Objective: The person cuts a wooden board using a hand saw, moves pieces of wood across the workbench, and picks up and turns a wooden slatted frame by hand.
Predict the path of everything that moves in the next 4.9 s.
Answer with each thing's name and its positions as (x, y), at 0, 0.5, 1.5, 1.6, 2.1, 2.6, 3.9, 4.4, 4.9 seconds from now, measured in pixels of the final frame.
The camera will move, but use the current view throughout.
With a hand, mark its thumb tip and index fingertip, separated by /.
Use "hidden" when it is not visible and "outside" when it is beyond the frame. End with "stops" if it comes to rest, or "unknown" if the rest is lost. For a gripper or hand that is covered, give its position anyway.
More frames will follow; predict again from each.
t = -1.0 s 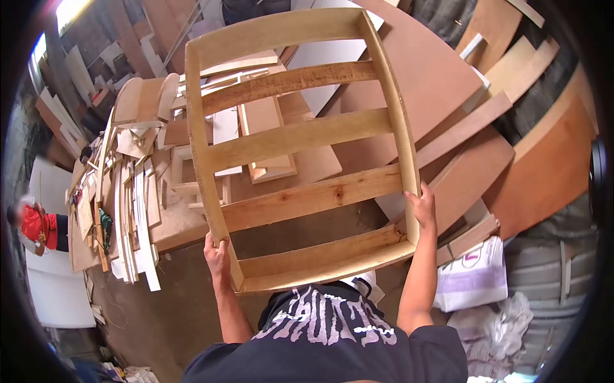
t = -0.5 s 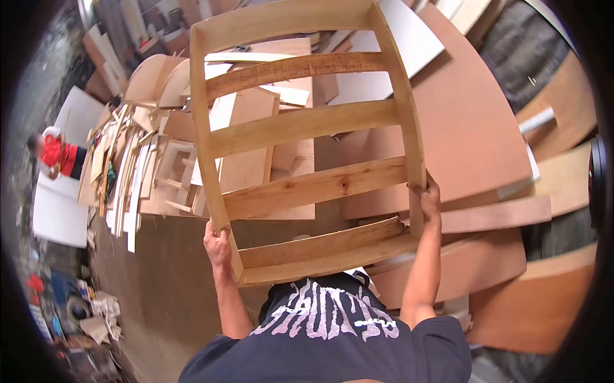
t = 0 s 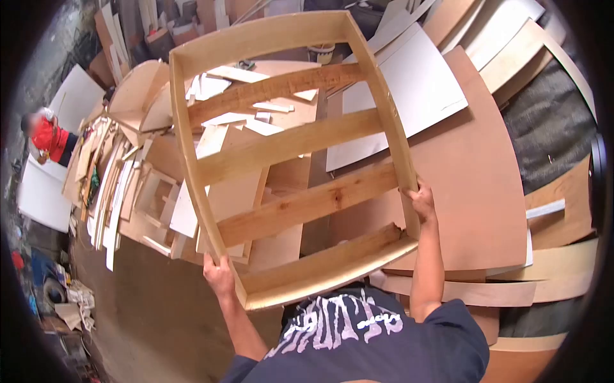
wooden slatted frame: (291, 149) (278, 115) (257, 86) (253, 84) (250, 86) (249, 77) (253, 74) (284, 85) (283, 93)
left hand: (223, 254)/(216, 248) (228, 204)/(223, 204) (254, 125)/(246, 126) (254, 120)/(245, 122) (275, 90)/(267, 94) (279, 87)/(271, 92) (322, 57)/(320, 61) (346, 49)/(347, 55) (339, 54)/(341, 61)
right hand: (405, 189)/(406, 171) (383, 127)/(381, 114) (335, 58)/(327, 52) (331, 54)/(322, 48) (308, 45)/(299, 43) (302, 39)/(294, 37) (276, 23)/(266, 24) (270, 33)/(260, 37) (260, 42)/(251, 47)

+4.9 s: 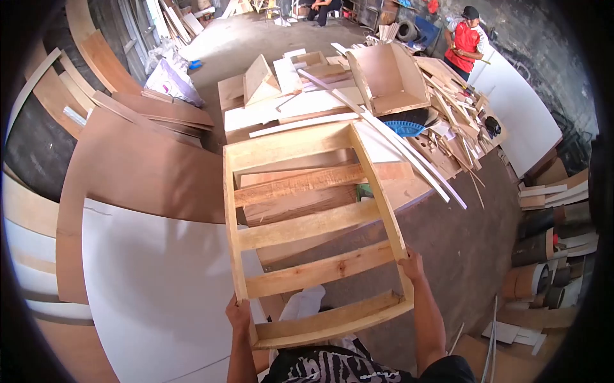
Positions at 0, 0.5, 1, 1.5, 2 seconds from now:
left hand: (246, 300)/(238, 287) (259, 297)/(252, 289) (308, 324)/(296, 313) (401, 311)/(401, 303) (436, 274)/(435, 270)
right hand: (399, 262)/(402, 243) (395, 244)/(399, 228) (419, 271)/(425, 258) (425, 310)/(426, 299) (460, 280)/(461, 270)

